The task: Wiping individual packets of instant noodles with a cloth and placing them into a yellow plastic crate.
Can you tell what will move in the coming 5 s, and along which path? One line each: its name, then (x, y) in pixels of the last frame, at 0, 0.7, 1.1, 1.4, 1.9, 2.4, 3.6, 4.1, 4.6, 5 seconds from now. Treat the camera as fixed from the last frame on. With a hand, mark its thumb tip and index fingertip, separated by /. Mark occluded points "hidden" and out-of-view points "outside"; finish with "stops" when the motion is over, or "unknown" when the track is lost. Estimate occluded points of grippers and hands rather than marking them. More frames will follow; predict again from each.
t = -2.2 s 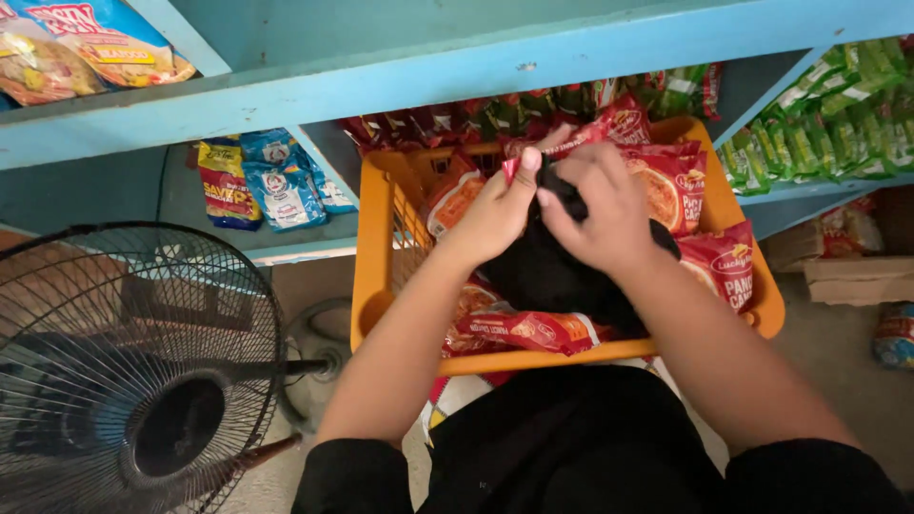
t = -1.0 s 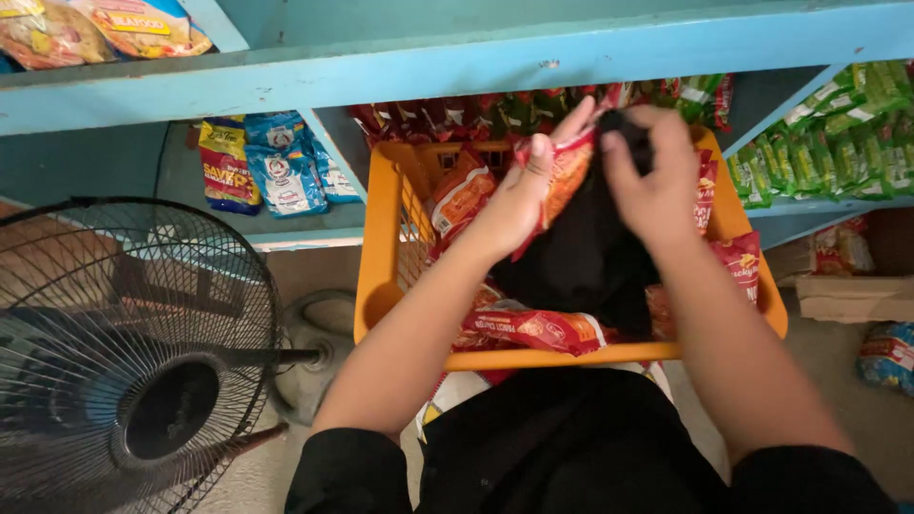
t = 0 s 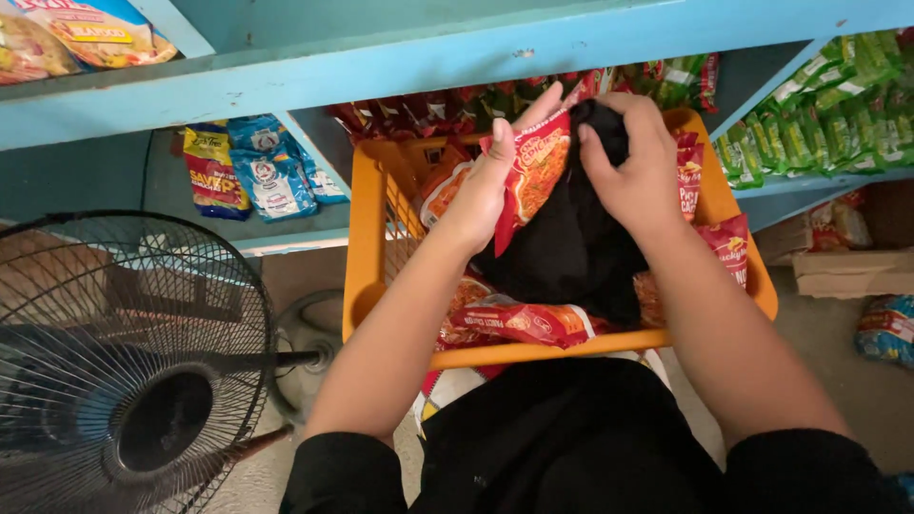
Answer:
red instant noodle packet: (536, 168) (521, 159) (529, 162) (542, 146) (533, 143) (522, 159) (536, 167) (535, 166) (528, 175) (522, 191)
black cloth: (568, 236) (555, 253) (570, 235) (548, 259) (567, 244) (549, 252) (563, 242) (563, 242) (571, 238) (575, 238)
left hand: (498, 123)/(559, 87) (470, 115)/(544, 96) (470, 111)/(550, 100) (489, 123)/(559, 96) (450, 116)/(515, 79) (467, 120)/(545, 91) (515, 129)/(558, 96) (513, 124)/(559, 89) (483, 130)/(541, 107) (467, 160)/(529, 130)
right hand: (590, 135)/(603, 101) (546, 178)/(543, 141) (609, 116)/(617, 87) (511, 213)/(504, 178) (483, 229)/(480, 199) (550, 178)/(558, 152) (577, 142)/(589, 113) (579, 141)/(593, 114) (607, 127)/(620, 94) (605, 132)/(603, 112)

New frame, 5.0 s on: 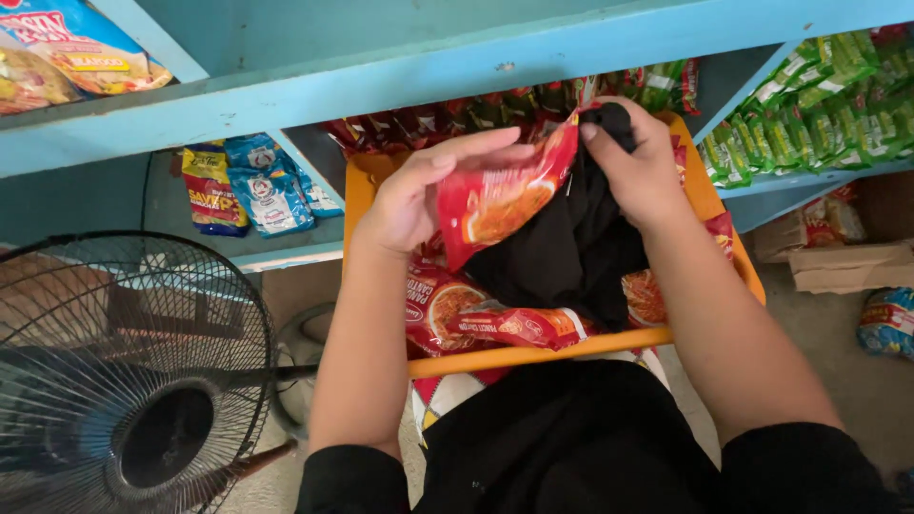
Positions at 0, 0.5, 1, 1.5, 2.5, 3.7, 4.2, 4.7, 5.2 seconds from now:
red instant noodle packet: (508, 196) (510, 189) (509, 168) (515, 168) (356, 163) (309, 304) (361, 173) (554, 19) (559, 96)
black cloth: (564, 240) (547, 249) (543, 244) (540, 251) (477, 274) (460, 321) (457, 255) (554, 174) (567, 184)
left hand: (451, 167)/(512, 135) (528, 199)/(517, 185) (505, 141)/(513, 163) (509, 153)/(523, 170) (317, 202)/(364, 196) (283, 347)/(281, 280) (330, 225)/(358, 179) (536, 34)/outside (528, 75)/(574, 44)
right hand: (589, 135)/(587, 116) (549, 154)/(562, 112) (557, 143)/(568, 117) (555, 163)/(574, 127) (378, 234)/(382, 204) (363, 334)/(329, 325) (401, 238)/(376, 214) (566, 77)/(575, 44) (581, 82)/(601, 60)

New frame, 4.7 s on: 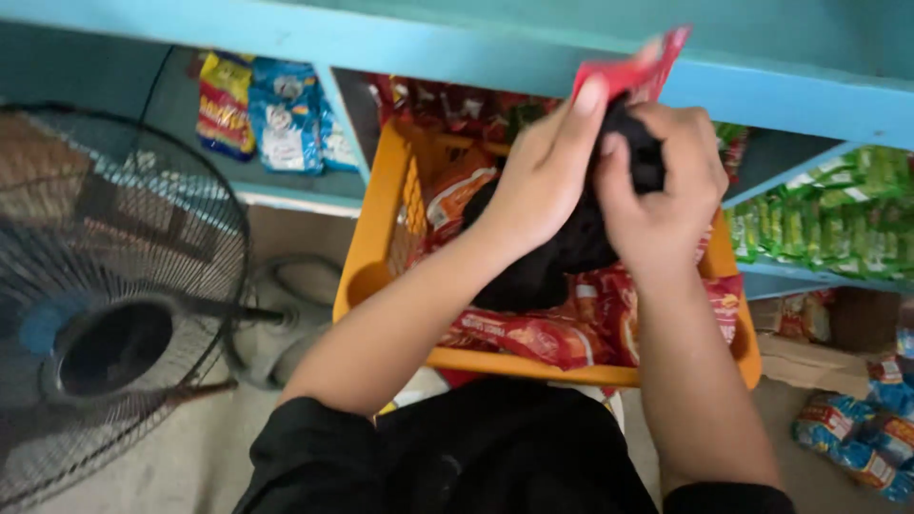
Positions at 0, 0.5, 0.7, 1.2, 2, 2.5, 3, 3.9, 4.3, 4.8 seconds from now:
red instant noodle packet: (621, 86) (598, 159) (617, 145) (592, 145) (567, 172) (578, 174) (567, 174) (562, 125) (586, 167) (576, 164)
black cloth: (564, 236) (574, 244) (550, 262) (545, 261) (564, 251) (562, 254) (568, 249) (575, 238) (580, 240) (572, 245)
left hand: (597, 97)/(641, 57) (574, 130)/(632, 111) (622, 158)/(628, 107) (600, 122)/(613, 165) (554, 124)/(605, 129) (566, 135)/(614, 116) (544, 127)/(561, 168) (438, 78)/(548, 65) (577, 166)/(603, 128) (564, 148)/(591, 127)
right hand: (612, 142)/(633, 115) (625, 150)/(653, 135) (587, 179)/(603, 161) (567, 190)/(583, 168) (633, 157)/(659, 137) (623, 160)/(651, 133) (639, 149)/(656, 133) (661, 171)/(670, 137) (676, 154)/(704, 118) (647, 144)/(666, 131)

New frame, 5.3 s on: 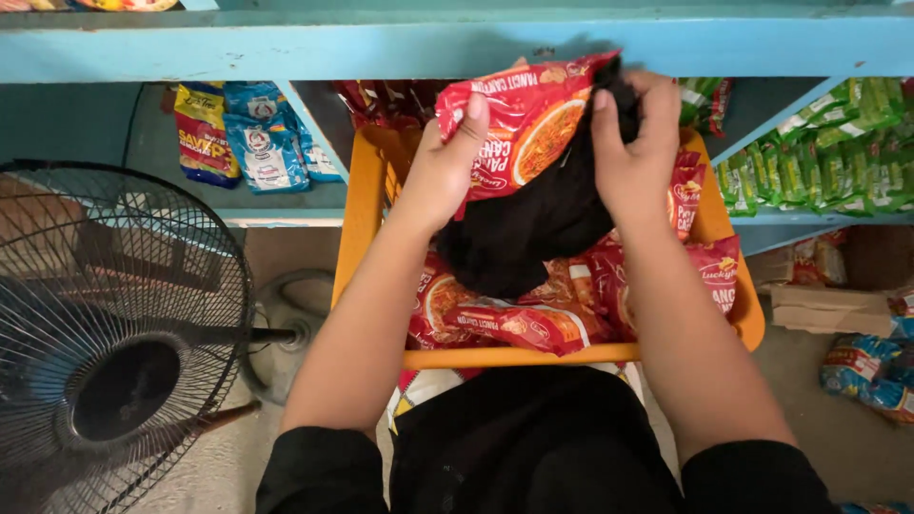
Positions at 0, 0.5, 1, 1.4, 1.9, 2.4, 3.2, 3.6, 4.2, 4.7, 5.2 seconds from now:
red instant noodle packet: (521, 128) (510, 113) (502, 94) (498, 92) (482, 83) (511, 75) (523, 158) (516, 134) (535, 160) (529, 141) (510, 151)
black cloth: (536, 217) (528, 222) (520, 222) (496, 235) (494, 232) (489, 240) (545, 220) (540, 216) (541, 224) (527, 233) (522, 241)
left hand: (473, 102)/(502, 122) (436, 86)/(478, 90) (413, 92)/(469, 75) (408, 96)/(447, 66) (379, 87)/(437, 64) (448, 91)/(490, 74) (456, 240)/(516, 111) (496, 141)/(505, 87) (519, 170)/(552, 123) (536, 154)/(541, 146) (550, 180)/(532, 177)
right hand: (604, 101)/(621, 81) (584, 118)/(608, 95) (556, 139)/(573, 111) (519, 183)/(518, 151) (520, 165)/(539, 140) (499, 200)/(500, 171) (581, 134)/(602, 96) (597, 119)/(641, 76) (587, 118)/(599, 107) (558, 133)/(565, 119) (535, 155)/(539, 134)

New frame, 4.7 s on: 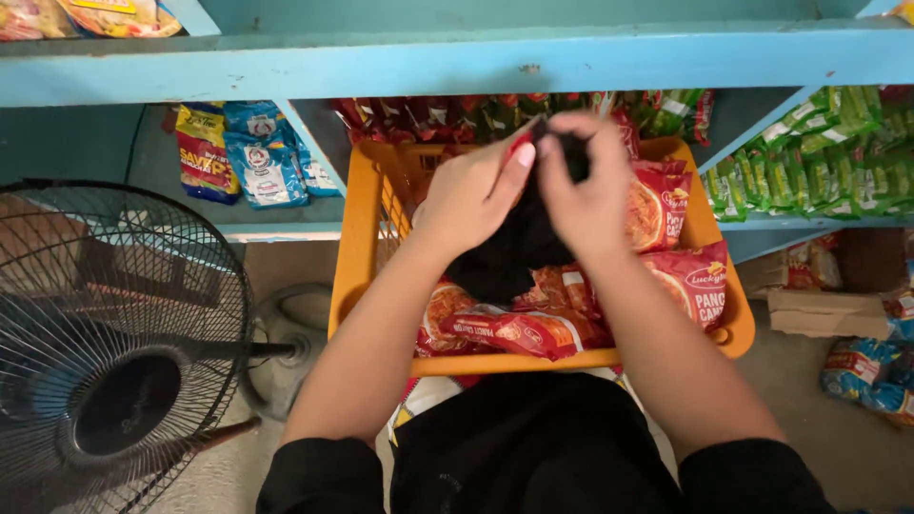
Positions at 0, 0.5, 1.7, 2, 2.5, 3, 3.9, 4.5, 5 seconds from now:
red instant noodle packet: (520, 146) (503, 156) (517, 153) (532, 133) (531, 132) (542, 130) (521, 151) (524, 141) (537, 142)
black cloth: (521, 236) (516, 243) (529, 223) (507, 236) (511, 236) (519, 239) (524, 233) (509, 243) (501, 249)
left hand: (527, 158)/(533, 150) (542, 183)/(525, 181) (476, 127)/(508, 162) (498, 130)/(513, 176) (497, 136)/(523, 158) (529, 147)/(547, 113) (474, 122)/(506, 132) (506, 131)/(530, 168) (504, 143)/(522, 167)
right hand: (549, 138)/(555, 123) (526, 159)/(529, 139) (573, 120)/(587, 98) (527, 161)/(533, 139) (534, 159)/(538, 132) (546, 144)/(554, 126) (573, 125)/(588, 108) (530, 155)/(539, 146) (504, 185)/(515, 165)

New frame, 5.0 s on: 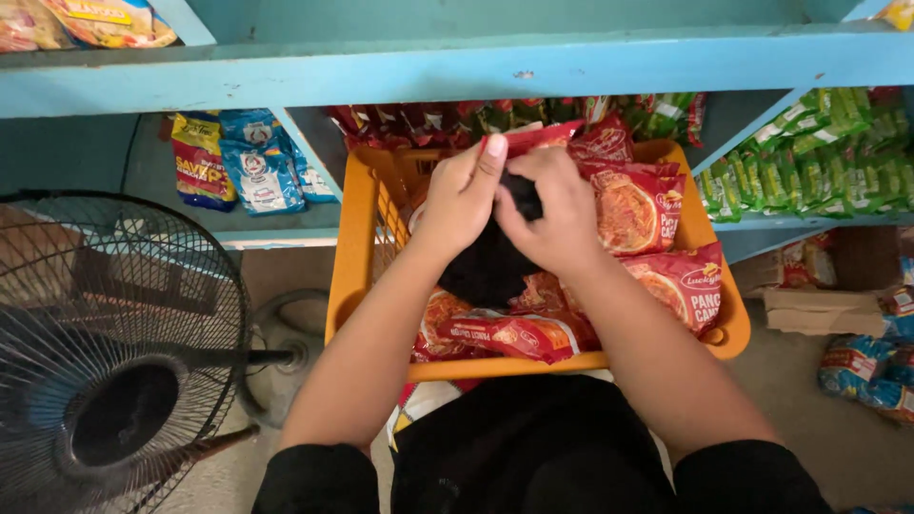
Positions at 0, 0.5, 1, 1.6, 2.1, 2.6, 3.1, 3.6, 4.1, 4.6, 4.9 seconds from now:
red instant noodle packet: (528, 143) (526, 141) (522, 135) (519, 154) (524, 158) (528, 158) (529, 146) (537, 131) (534, 132) (536, 121) (531, 125)
black cloth: (496, 250) (493, 248) (503, 242) (519, 231) (522, 236) (519, 241) (513, 241) (503, 244) stops
left hand: (496, 144)/(515, 168) (499, 135)/(522, 147) (513, 135)/(532, 137) (515, 131)/(535, 134) (519, 139)/(534, 140) (524, 137)/(540, 140) (513, 134)/(536, 131) (511, 135)/(528, 137) (506, 129)/(534, 123) (513, 124)/(528, 125) (514, 127)/(534, 126)
right hand: (497, 186)/(508, 166) (501, 178)/(511, 162) (516, 162)/(525, 144) (558, 128)/(571, 109) (559, 128)/(571, 112) (555, 135)/(564, 119) (535, 145)/(545, 129) (507, 170)/(520, 151) (499, 181)/(508, 158) (520, 152)/(526, 135) (521, 152)/(529, 134)

